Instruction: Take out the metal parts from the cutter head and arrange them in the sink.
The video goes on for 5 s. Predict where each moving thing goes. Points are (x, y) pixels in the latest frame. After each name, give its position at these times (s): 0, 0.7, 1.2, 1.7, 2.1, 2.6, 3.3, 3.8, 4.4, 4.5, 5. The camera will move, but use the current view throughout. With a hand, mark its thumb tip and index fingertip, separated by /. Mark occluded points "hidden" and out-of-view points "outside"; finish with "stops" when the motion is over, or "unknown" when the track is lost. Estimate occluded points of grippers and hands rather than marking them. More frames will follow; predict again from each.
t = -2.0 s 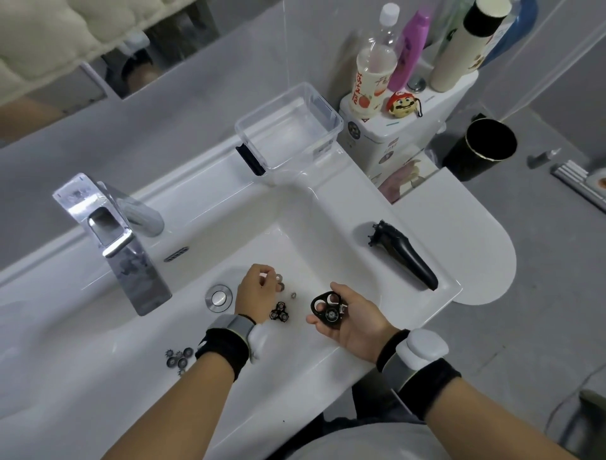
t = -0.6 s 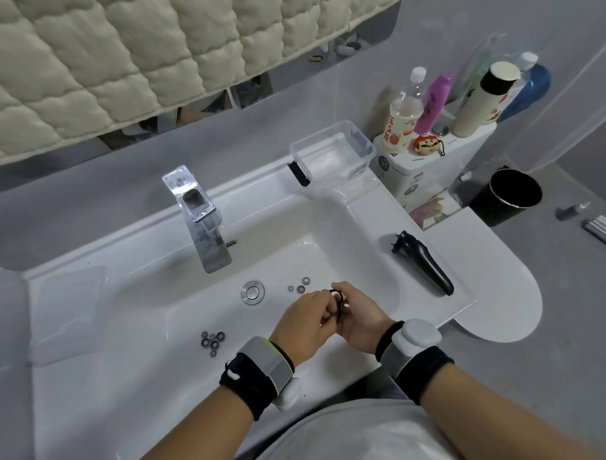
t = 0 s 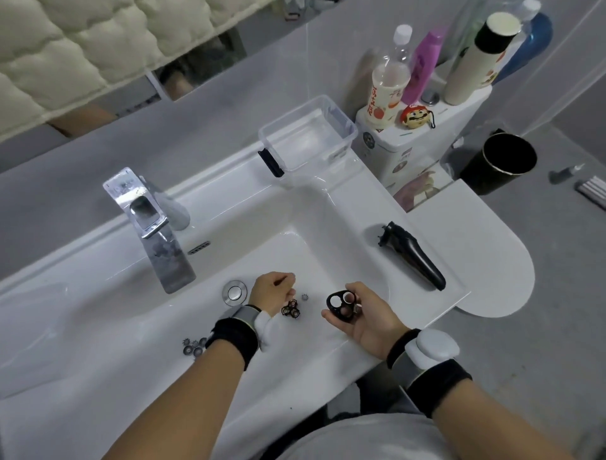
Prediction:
black shaver cutter head: (344, 304) (342, 305) (341, 305) (308, 315) (287, 329) (284, 346) (271, 345) (261, 347) (263, 346) stops
round metal shaver cap: (293, 277) (309, 280) (295, 284) stops
round metal shaver cap: (199, 351) (199, 351) (199, 351) (199, 351) (199, 351) (215, 351) (247, 350) (250, 347) (256, 343) stops
left hand: (293, 278)/(295, 284) (313, 279)/(308, 270) (296, 281)/(290, 273) (230, 339)/(221, 327) (195, 370)/(182, 362) (199, 349)/(188, 350) (252, 356)/(243, 346) (246, 348)/(241, 341) (182, 358)/(177, 353) (183, 353)/(183, 347) (183, 352)/(183, 348)
right hand: (341, 288)/(345, 299) (338, 289)/(339, 299) (338, 290)/(340, 300) (308, 301)/(304, 311) (288, 313)/(274, 322) (281, 329)/(268, 338) (272, 325)/(253, 340) (260, 328)/(242, 350) (261, 328)/(248, 347) (262, 329)/(249, 347) (264, 325)/(254, 344)

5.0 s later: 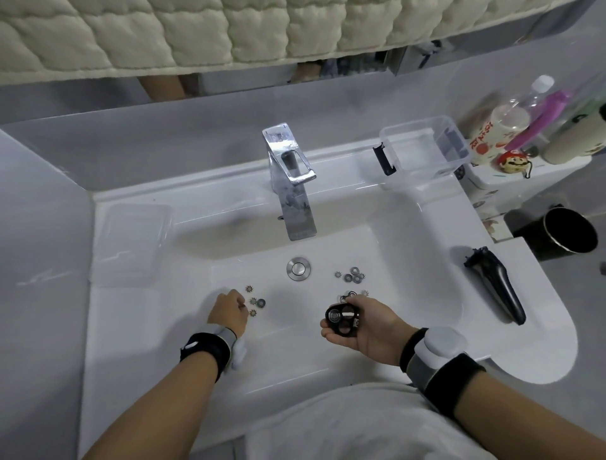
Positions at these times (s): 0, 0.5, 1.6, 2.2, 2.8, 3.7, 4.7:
round metal shaver cap: (241, 304) (288, 300) (338, 306) (348, 306) (346, 308) (346, 304) (347, 311)
round metal shaver cap: (260, 304) (260, 304) (260, 304) (262, 302) (280, 296) (331, 309) (343, 325)
left hand: (241, 306)/(240, 302) (289, 299)/(290, 301) (259, 304)/(256, 297) (261, 298)/(259, 296) (277, 289)/(277, 293) (345, 314)/(341, 306) (260, 311)/(248, 311)
right hand: (344, 301)/(330, 315) (339, 298)/(321, 313) (338, 295)/(316, 315) (346, 295)/(326, 314) stops

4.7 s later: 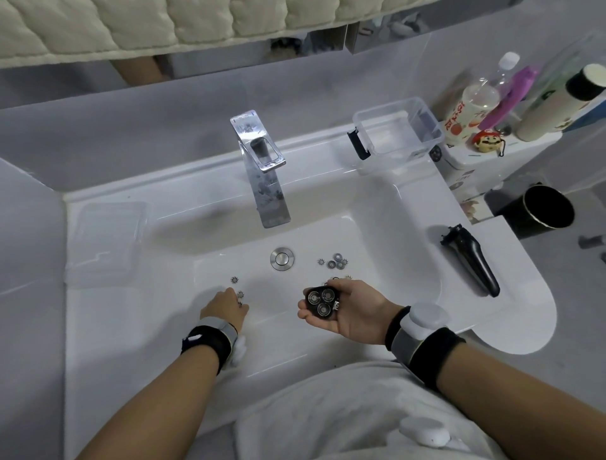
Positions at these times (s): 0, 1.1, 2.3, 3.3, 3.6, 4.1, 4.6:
black shaver cutter head: (323, 302) (317, 300) (318, 299) (325, 289) stops
round metal shaver cap: (314, 298) hidden (310, 296) (317, 285) (316, 286) hidden hidden
round metal shaver cap: (328, 295) (321, 292) (322, 291) (331, 282) (329, 283) stops
round metal shaver cap: (324, 309) (317, 308) (321, 307) (326, 297) stops
small metal rotary blade: hidden (305, 298) (311, 297) (317, 285) (316, 287) hidden hidden
small metal rotary blade: (241, 294) hidden hidden hidden (284, 290) (325, 297) (323, 297)
left hand: (245, 302)/(233, 303) (305, 301)/(307, 291) (260, 286)/(260, 281) (258, 305)/(257, 302) (285, 298)/(289, 288) (333, 306)/(327, 292) (314, 286)/(316, 276)
right hand: (326, 285)/(304, 297) (316, 284)/(295, 300) (320, 283)/(299, 301) (327, 273)/(306, 287) (326, 274)/(304, 288) (323, 270)/(300, 286) (321, 272)/(300, 286)

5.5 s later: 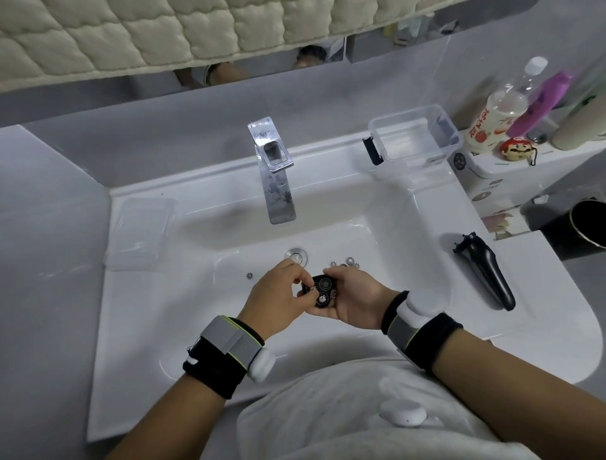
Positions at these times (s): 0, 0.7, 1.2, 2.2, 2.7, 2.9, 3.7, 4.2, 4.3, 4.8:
black shaver cutter head: (322, 290) (322, 290) (324, 288) (324, 288) (327, 287) (329, 288) (414, 287) (405, 288) (402, 288) (366, 280)
black three-ring retainer: hidden hidden hidden hidden hidden hidden (346, 286) (331, 295) (328, 294) (339, 272)
round metal shaver cap: hidden (314, 288) (316, 284) hidden hidden hidden (407, 281) (398, 282) (394, 282) (358, 275)
round metal shaver cap: (325, 284) (327, 284) (329, 282) (328, 282) (360, 283) (372, 283) (421, 284) (413, 283) (408, 283) (372, 275)
round metal shaver cap: hidden (325, 299) (326, 296) (324, 297) (354, 296) (366, 296) (413, 295) (405, 295) (402, 295) (366, 289)
small metal rotary blade: hidden (314, 288) (317, 285) hidden hidden hidden (407, 281) (398, 283) (395, 283) (358, 276)
small metal rotary blade: (322, 299) (325, 299) (326, 296) (324, 297) (354, 296) (366, 296) (413, 295) (405, 295) (402, 295) (366, 289)
small metal rotary blade: (249, 275) (249, 275) (265, 275) (316, 275) (335, 279) (356, 280) (426, 282) (418, 281) (413, 281) (375, 275)
left hand: (315, 291)/(313, 289) (252, 291)/(244, 284) (252, 281)/(251, 270) (318, 281)/(322, 270) (337, 287)/(341, 271) (338, 278)/(341, 266) (354, 292)/(337, 277) (328, 299)/(319, 296) (327, 300)/(317, 297) (337, 284)/(331, 274)
right hand: (323, 274)/(301, 289) (325, 273)/(304, 290) (327, 272)/(306, 286) (323, 273)/(304, 284) (328, 273)/(305, 275) (332, 272)/(308, 274) (420, 276)/(397, 279) (410, 275)/(388, 281) (407, 275)/(384, 281) (371, 266)/(353, 267)

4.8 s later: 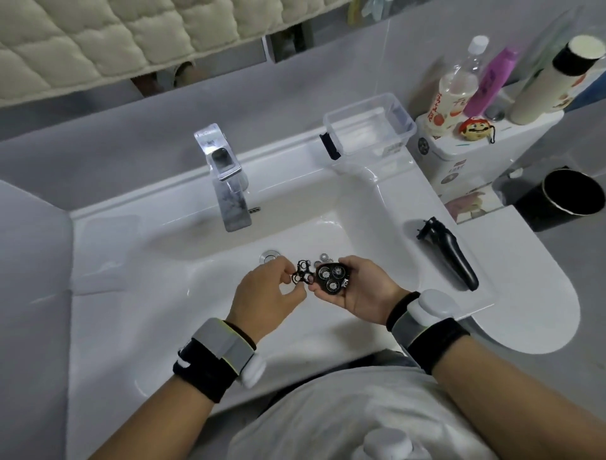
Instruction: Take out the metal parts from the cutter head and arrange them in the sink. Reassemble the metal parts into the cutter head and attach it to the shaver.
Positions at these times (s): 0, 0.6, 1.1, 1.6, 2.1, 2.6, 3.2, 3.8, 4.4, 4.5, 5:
black shaver cutter head: (332, 277) (307, 284) (301, 280) (299, 279) (299, 271) (299, 265) (309, 266) (305, 256) (314, 263) (311, 263) (292, 258)
black electric shaver body: (449, 252) (449, 252) (449, 252) (449, 252) (449, 252) (449, 252) (449, 252) (449, 252) (447, 251) (445, 250) (369, 276)
left hand: (302, 285)/(295, 275) (297, 284)/(290, 275) (297, 277)/(293, 270) (292, 281)/(296, 280) (294, 270)/(304, 275) (296, 264)/(305, 269) (311, 258)/(319, 265) (306, 250)/(313, 253) (319, 258)/(321, 264) (317, 259)/(317, 265) (295, 248)/(302, 257)
right hand: (336, 262)/(319, 265) (306, 266)/(286, 278) (298, 262)/(285, 272) (297, 276)/(284, 277) (296, 266)/(290, 268) (306, 267)/(293, 261) (315, 265)/(302, 255) (374, 239)/(368, 228) (434, 256)/(448, 230) (438, 255)/(449, 231) (367, 271)/(350, 266)

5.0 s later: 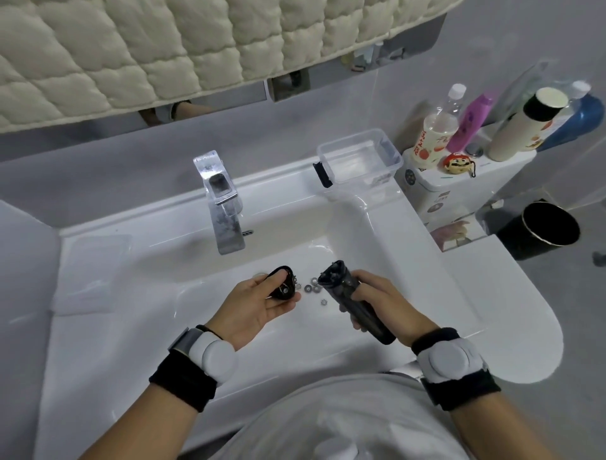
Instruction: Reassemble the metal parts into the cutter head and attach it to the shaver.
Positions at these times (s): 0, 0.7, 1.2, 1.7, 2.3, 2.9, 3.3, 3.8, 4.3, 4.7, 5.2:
black shaver cutter head: (281, 283) (281, 286) (289, 284) (286, 283) (287, 289) (280, 293) (281, 298) (273, 298) (273, 299) (282, 291) (286, 266)
black electric shaver body: (356, 302) (341, 318) (338, 319) (334, 322) (330, 328) (328, 328) (328, 328) (310, 289) (303, 290) (316, 280) (326, 252)
left hand: (284, 273)/(291, 282) (289, 275)/(299, 284) (295, 272)/(303, 281) (293, 271)/(299, 280) (293, 279)/(300, 279) (286, 281)/(292, 286) (285, 285)/(297, 285) (266, 283)/(283, 286) (264, 277)/(284, 284) (285, 269)/(292, 277) (296, 252)/(293, 249)
right hand: (354, 296)/(338, 291) (342, 315)/(320, 312) (339, 316)/(315, 312) (320, 310)/(314, 312) (312, 310)/(317, 319) (311, 313)/(310, 322) (308, 311)/(309, 314) (324, 291)/(318, 275) (311, 292)/(307, 275) (327, 283)/(324, 267) (380, 196)/(387, 186)

